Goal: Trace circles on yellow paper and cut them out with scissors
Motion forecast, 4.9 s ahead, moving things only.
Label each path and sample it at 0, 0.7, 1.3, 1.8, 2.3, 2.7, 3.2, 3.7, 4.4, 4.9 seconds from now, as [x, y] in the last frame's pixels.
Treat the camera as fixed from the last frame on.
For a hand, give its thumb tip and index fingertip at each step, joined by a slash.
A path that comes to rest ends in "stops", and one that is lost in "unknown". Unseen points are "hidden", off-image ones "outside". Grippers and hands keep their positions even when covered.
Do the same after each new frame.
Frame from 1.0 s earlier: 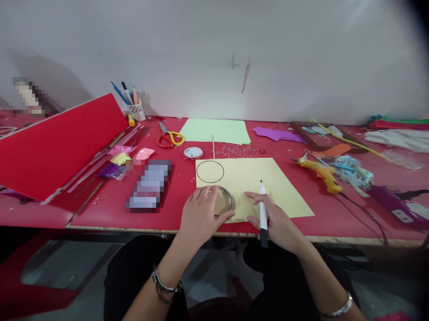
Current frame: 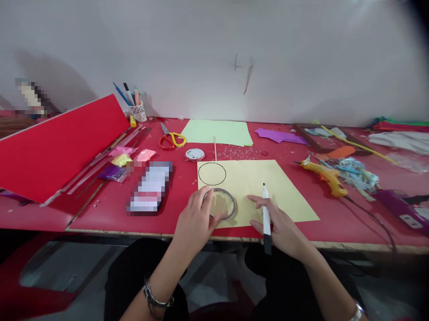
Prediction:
white marker with black cap: [266, 218] [266, 218] [265, 218] [264, 218] [265, 218] [302, 181] [245, 154] [224, 165] [222, 168] [231, 167]
left hand: [221, 212]/[214, 191] [227, 216]/[213, 187] stops
right hand: [252, 220]/[256, 212] [253, 220]/[256, 212] [252, 220]/[254, 211] [252, 220]/[251, 208] [252, 220]/[253, 210] [291, 176]/[276, 174] [231, 151]/[228, 157] [209, 173]/[215, 179] [208, 176]/[214, 182] [217, 175]/[223, 181]

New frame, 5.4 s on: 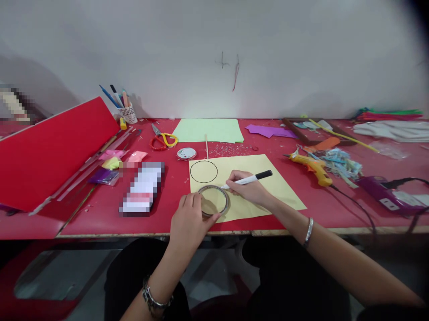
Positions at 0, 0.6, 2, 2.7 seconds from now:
white marker with black cap: [248, 179] [262, 208] [265, 218] [254, 232]
left hand: [218, 213]/[202, 199] [215, 212]/[202, 201] [217, 215]/[222, 194] [218, 216]/[222, 192]
right hand: [226, 182]/[231, 187] [237, 202]/[240, 206] [238, 210]/[241, 215] [225, 221]/[226, 227]

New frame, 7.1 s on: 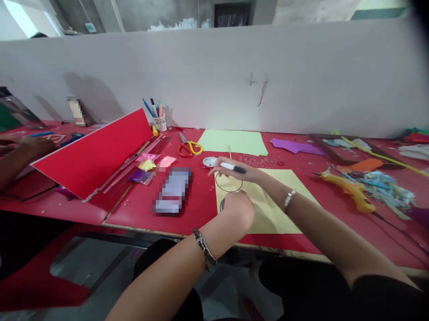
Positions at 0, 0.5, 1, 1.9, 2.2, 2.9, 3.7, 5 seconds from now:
tape roll ring: [232, 206] [241, 214] [239, 211] [239, 212] [239, 210] [245, 209] [240, 208] [237, 205]
white marker with black cap: [231, 168] [230, 158] [352, 234] [265, 243] [314, 210] [267, 172] [264, 176] [324, 173]
left hand: [242, 217]/[244, 211] [243, 222]/[244, 206] [238, 209]/[249, 204] [236, 215]/[245, 206] [246, 213]/[246, 204] [256, 221]/[247, 204] [246, 219]/[244, 206] [233, 216]/[232, 218]
right hand: [217, 171]/[220, 170] [215, 161]/[218, 163] [326, 212]/[305, 212] [242, 228]/[248, 241] [291, 195]/[278, 197] [247, 174]/[255, 180] [247, 180]/[252, 184] [295, 171]/[294, 181]

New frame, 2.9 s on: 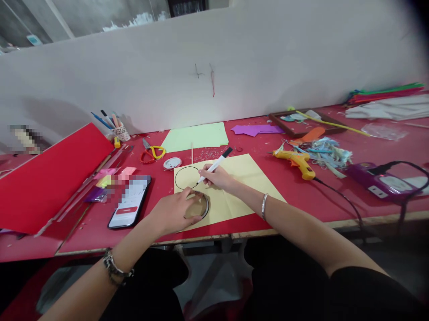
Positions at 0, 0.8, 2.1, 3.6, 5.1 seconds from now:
tape roll ring: [195, 207] [195, 207] [190, 204] [204, 185] [206, 186]
white marker with black cap: [214, 166] [213, 171] [254, 158] [240, 246] [226, 149]
yellow paper sheet: [225, 190] [225, 190] [225, 190] [214, 208] [215, 207]
left hand: [202, 217]/[200, 201] [198, 216]/[200, 203] [184, 216]/[187, 218] [203, 199]/[207, 198] [216, 191]/[216, 186]
right hand: [198, 172]/[204, 177] [199, 177]/[204, 181] [231, 161]/[234, 170] [230, 236]/[225, 226] [208, 147]/[205, 159]

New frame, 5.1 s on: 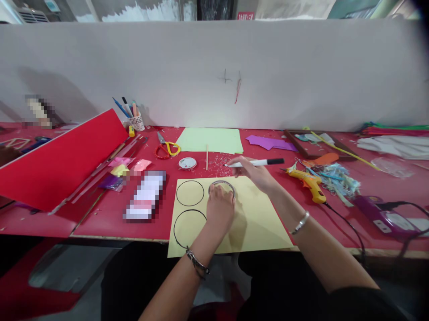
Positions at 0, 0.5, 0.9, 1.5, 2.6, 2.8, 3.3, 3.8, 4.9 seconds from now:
white marker with black cap: [255, 163] [224, 160] [221, 164] [208, 170] [240, 168] [250, 174] [261, 189] [262, 199] [258, 206]
left hand: [232, 198]/[230, 192] [229, 199]/[230, 193] [229, 198]/[228, 192] [227, 200]/[227, 191] [230, 199]/[228, 193] [229, 198]/[228, 194] [228, 198]/[227, 193] [226, 198]/[228, 194] [222, 202]/[228, 195]
right hand: [238, 158]/[231, 167] [210, 161]/[211, 168] [208, 167]/[214, 172] [199, 178]/[208, 180] [226, 168]/[232, 176] [234, 174]/[239, 180] [243, 184]/[248, 191] [245, 192]/[250, 200] [240, 201]/[245, 208]

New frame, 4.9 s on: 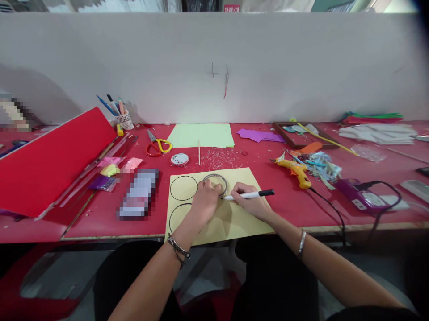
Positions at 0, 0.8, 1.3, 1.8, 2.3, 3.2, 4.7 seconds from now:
white marker with black cap: [249, 195] [252, 183] [179, 169] [177, 161] [253, 167] [199, 153] [194, 162]
left hand: [215, 195]/[220, 188] [214, 194]/[220, 186] [214, 197]/[217, 189] [214, 196]/[217, 189] [216, 195]/[212, 185] [213, 192]/[203, 192] [221, 201]/[205, 189]
right hand: [232, 192]/[237, 199] [236, 180]/[241, 187] [161, 172]/[161, 172] [162, 162]/[160, 165] [239, 160]/[235, 164] [188, 156]/[197, 165] [189, 168]/[198, 170]

